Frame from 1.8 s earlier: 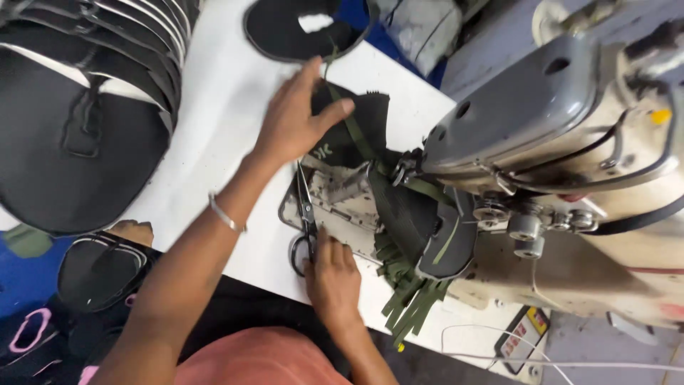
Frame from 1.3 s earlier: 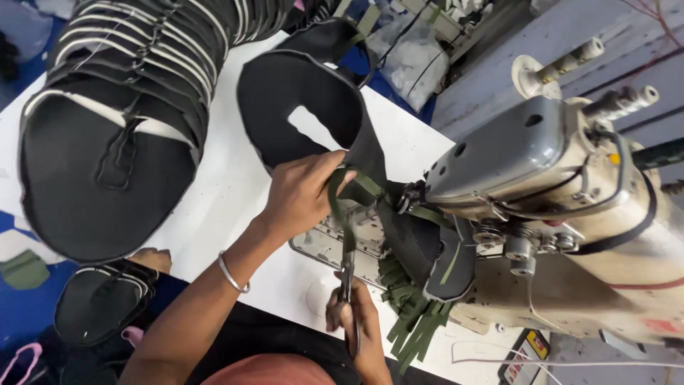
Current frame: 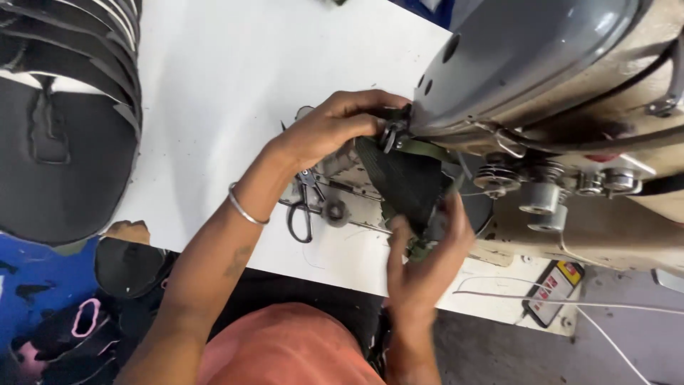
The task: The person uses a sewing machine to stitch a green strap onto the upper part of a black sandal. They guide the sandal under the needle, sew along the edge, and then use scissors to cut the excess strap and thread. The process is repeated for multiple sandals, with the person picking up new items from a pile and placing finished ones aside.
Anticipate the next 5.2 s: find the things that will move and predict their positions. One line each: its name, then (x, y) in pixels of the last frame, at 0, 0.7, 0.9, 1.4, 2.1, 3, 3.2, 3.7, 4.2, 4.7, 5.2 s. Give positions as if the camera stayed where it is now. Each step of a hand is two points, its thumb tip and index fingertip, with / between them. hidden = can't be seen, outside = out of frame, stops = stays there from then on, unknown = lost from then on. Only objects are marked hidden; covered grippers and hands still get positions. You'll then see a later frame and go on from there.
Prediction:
black sandal upper with green strap: (411, 182) (370, 102) (360, 96) (386, 130) stops
black sandal upper: (62, 160) (62, 160) (62, 160) (62, 160) (75, 187) (97, 230) stops
black scissors: (308, 192) (308, 192) (308, 192) (308, 192) (324, 186) (300, 186) (313, 185) (308, 193) stops
bunch of green straps: (419, 246) (419, 246) (419, 246) (419, 246) (419, 246) (442, 186) (436, 186) (427, 196) (417, 170) (407, 170) (423, 210)
left hand: (382, 123)/(403, 93) (370, 166)/(366, 127) (371, 164)/(364, 119) (181, 120)/(150, 112) unknown
right hand: (397, 222)/(438, 196) (398, 156)/(414, 136) (526, 204)/(582, 209) (486, 251)/(511, 239) (337, 220)/(348, 196) (413, 224)/(442, 214) (423, 224)/(441, 212) (436, 236)/(434, 206) (448, 225)/(446, 212) (430, 187)/(440, 193) (506, 237)/(508, 251)

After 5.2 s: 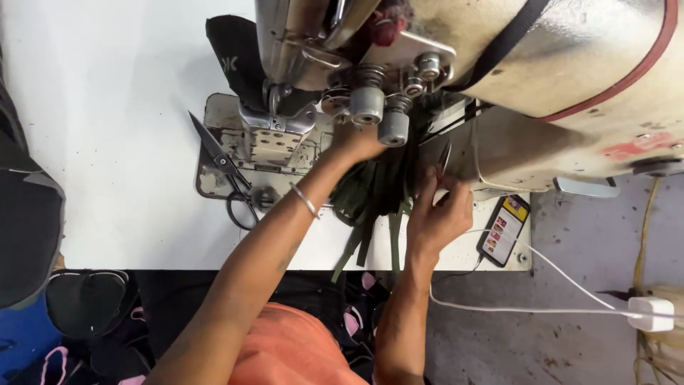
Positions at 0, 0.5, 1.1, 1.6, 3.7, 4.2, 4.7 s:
black scissors: (230, 171) (230, 171) (217, 179) (240, 267) outside outside hidden
red thread snips: (442, 166) (367, 205) (339, 253) (336, 308) hidden hidden hidden
bunch of green straps: (379, 176) (379, 153) (390, 160) stops
left hand: (395, 140)/(376, 121) (356, 175)/(352, 148) (233, 179)/(224, 159) (304, 301)/(310, 283) unknown
right hand: (433, 171)/(439, 184) (362, 217)/(367, 217) (316, 245)/(327, 243) (333, 319)/(338, 293) outside outside outside

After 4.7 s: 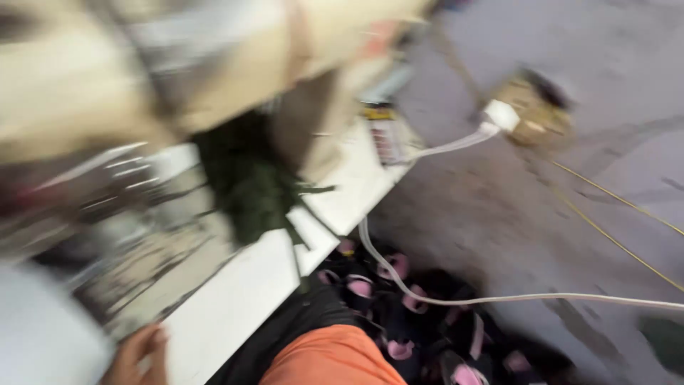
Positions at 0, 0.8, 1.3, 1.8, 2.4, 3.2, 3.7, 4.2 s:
black sandal upper: outside outside outside outside outside (247, 376) (257, 377) (230, 359)
red thread snips: hidden (197, 335) (202, 325) (202, 325) (203, 331) (253, 284) stops
left hand: (167, 336)/(164, 330) (180, 328)/(174, 322) (180, 337)/(175, 331) (186, 319)/(183, 316) outside outside/(119, 369) outside (178, 360)/(187, 334)
right hand: (595, 294)/(581, 300) (225, 334)/(209, 306) (258, 356)/(258, 347) (363, 357)/(353, 354) (208, 309)/(203, 297) (225, 351)/(225, 344) (295, 110)/(299, 102) (310, 329)/(307, 323)

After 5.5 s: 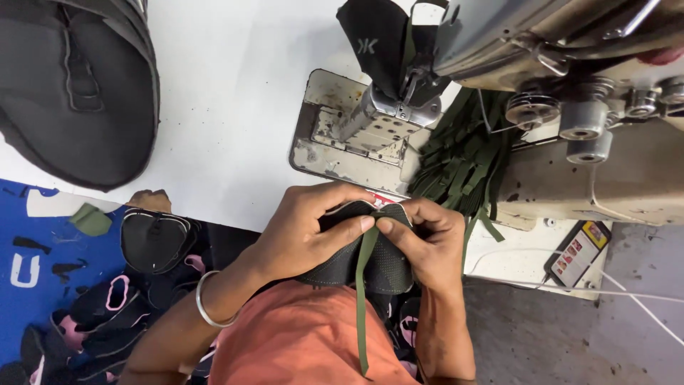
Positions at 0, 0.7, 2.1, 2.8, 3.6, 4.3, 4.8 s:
black sandal upper: (358, 251) (385, 183) (379, 147) (392, 152) (380, 137) (385, 133) (382, 144)
green strap: (363, 273) (387, 184) (404, 117) (427, 114) (411, 134) (410, 139) (412, 118)
left hand: (367, 222)/(373, 200) (403, 125)/(405, 109) (411, 84)/(404, 68) (391, 159)/(448, 138) (402, 161)/(410, 146) (404, 167)/(415, 153) (400, 146)/(415, 132)
right hand: (383, 224)/(388, 221) (416, 136)/(424, 140) (630, 154)/outside (417, 170)/(454, 112) (429, 146)/(434, 97) (438, 155)/(441, 94) (450, 139)/(444, 70)

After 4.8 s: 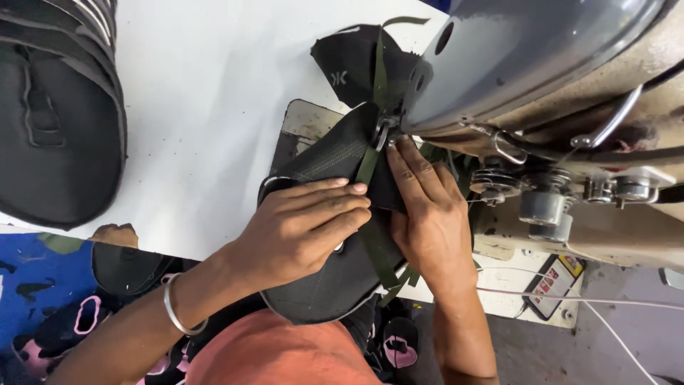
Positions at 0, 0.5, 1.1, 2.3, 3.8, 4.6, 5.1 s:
black sandal upper with green strap: (361, 66) (361, 66) (361, 66) (286, 89) (269, 10) hidden hidden
black sandal upper: (340, 203) (331, 210) (404, 227) (415, 181) (400, 142) (375, 115) (355, 100)
red thread snips: hidden hidden (337, 226) (338, 235) (454, 197) (423, 215) (626, 306)
green strap: (366, 187) (354, 207) (402, 175) (427, 146) hidden (408, 100) (390, 97)
left hand: (348, 222)/(364, 210) (332, 254)/(344, 240) (371, 161)/(376, 130) (305, 100)/(284, 64) (370, 150)/(386, 127) (374, 164)/(375, 124) (368, 156)/(366, 107)
right hand: (404, 206)/(393, 145) (362, 213)/(396, 176) (422, 192)/(442, 156) (349, 251)/(349, 234) (452, 188)/(464, 170) (434, 200)/(442, 172) (622, 282)/(658, 273)

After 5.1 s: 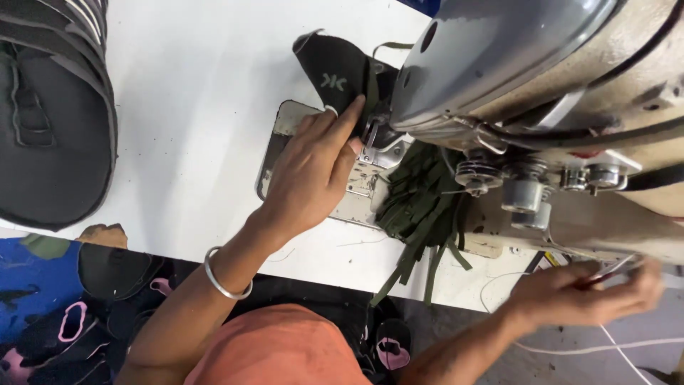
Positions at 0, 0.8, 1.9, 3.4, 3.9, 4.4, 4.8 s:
black sandal upper: (344, 80) (297, 116) stops
black sandal upper: (53, 144) (53, 144) (218, 260) (302, 265) (296, 274) (317, 292) (319, 292)
black sandal upper: hidden hidden (173, 168) (161, 137) stops
red thread snips: (604, 275) hidden hidden (484, 268) (349, 286) (370, 256) (372, 249)
green strap: (374, 70) (306, 90) stops
green strap: hidden hidden hidden hidden (315, 280) (317, 304) (319, 296)
left hand: (358, 143)/(355, 97) (151, 170)/(145, 158) (225, 239)/(236, 232) (286, 238)/(289, 225) (305, 267)/(311, 233) (321, 279)/(317, 258) (317, 263)/(319, 243)
right hand: (602, 257)/(635, 248) (461, 113)/(473, 111) (445, 94)/(454, 93) (448, 254)/(471, 264) (325, 289)/(327, 284) (340, 263)/(347, 261) (338, 255)/(356, 261)

